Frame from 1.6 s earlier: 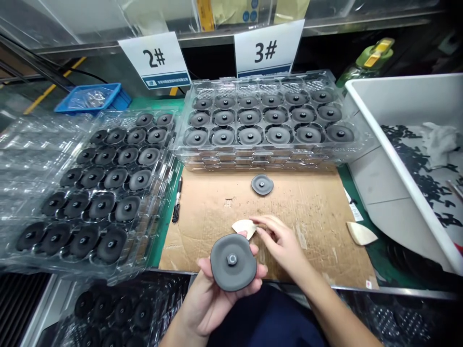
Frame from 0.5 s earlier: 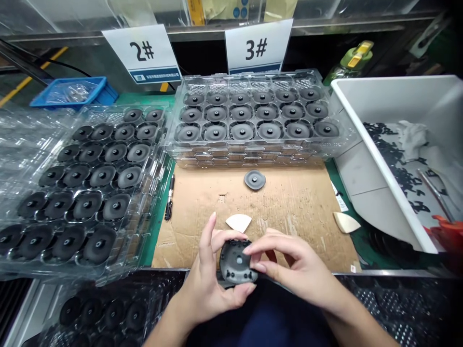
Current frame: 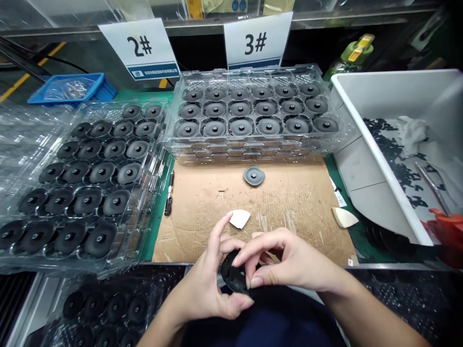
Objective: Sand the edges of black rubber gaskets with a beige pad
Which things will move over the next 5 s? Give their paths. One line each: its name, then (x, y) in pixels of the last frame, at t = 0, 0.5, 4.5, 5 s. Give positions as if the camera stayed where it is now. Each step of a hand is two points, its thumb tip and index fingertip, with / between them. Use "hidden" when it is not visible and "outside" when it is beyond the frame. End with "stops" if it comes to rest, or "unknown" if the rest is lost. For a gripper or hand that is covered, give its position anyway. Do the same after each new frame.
black rubber gasket: (240, 273) (254, 285) hidden hidden
left hand: (255, 310)/(230, 215) (270, 332)/(243, 220) unknown
right hand: (252, 288)/(236, 270) (267, 296)/(252, 278) unknown

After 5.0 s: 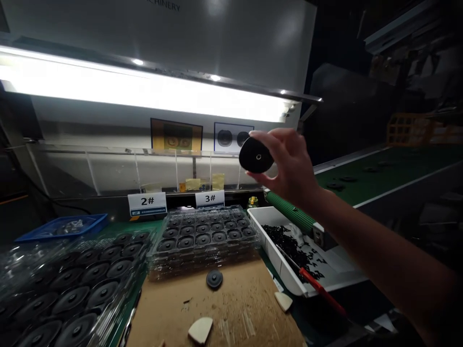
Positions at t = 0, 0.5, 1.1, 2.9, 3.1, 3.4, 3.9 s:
black rubber gasket: (257, 155) outside (162, 329) (190, 318) (188, 333) (187, 308) (188, 309)
beige wedge-shaped pad: (201, 330) (201, 330) (199, 327) (185, 292) (182, 294) (211, 308) (216, 299)
right hand: (250, 170)/(253, 139) outside/(176, 346) (204, 330)/(198, 314) (194, 288)/(182, 293) (193, 289)/(180, 297) (215, 301)/(208, 293) (218, 307)/(212, 299)

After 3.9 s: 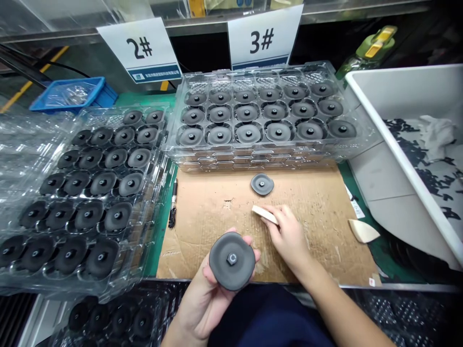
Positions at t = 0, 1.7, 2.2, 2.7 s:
black rubber gasket: (232, 261) (234, 293) (227, 285) (221, 278)
beige wedge-shaped pad: (265, 214) (261, 241) (207, 310) (240, 282)
left hand: (210, 267)/(231, 235) (216, 309)/(237, 254) unknown
right hand: (267, 224)/(260, 212) (269, 246)/(256, 235) (248, 305)/(215, 308) (258, 314)/(232, 287)

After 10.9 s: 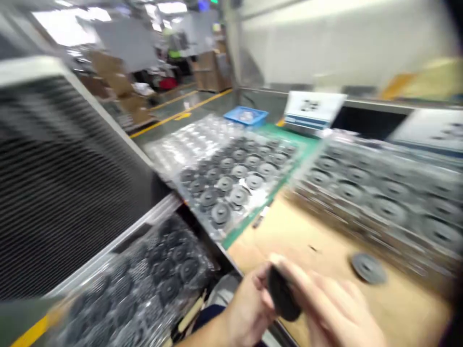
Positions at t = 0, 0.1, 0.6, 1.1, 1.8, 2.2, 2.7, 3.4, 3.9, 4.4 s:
black rubber gasket: (283, 292) (290, 285) (313, 293) (322, 291) (332, 314) (334, 314) (334, 302) (331, 307) (361, 338) outside
beige wedge-shaped pad: hidden (288, 255) (367, 313) (324, 287) (333, 327) (359, 292) outside (366, 332) (403, 318) (390, 292)
left hand: (283, 271)/(293, 272) (291, 282)/(296, 267) (302, 289)/(308, 271) (314, 292)/(318, 276) (314, 305)/(329, 287) (318, 300)/(324, 280) (331, 317)/(323, 272) (328, 316)/(322, 278) (360, 340)/(352, 297) (360, 342)/(366, 322)

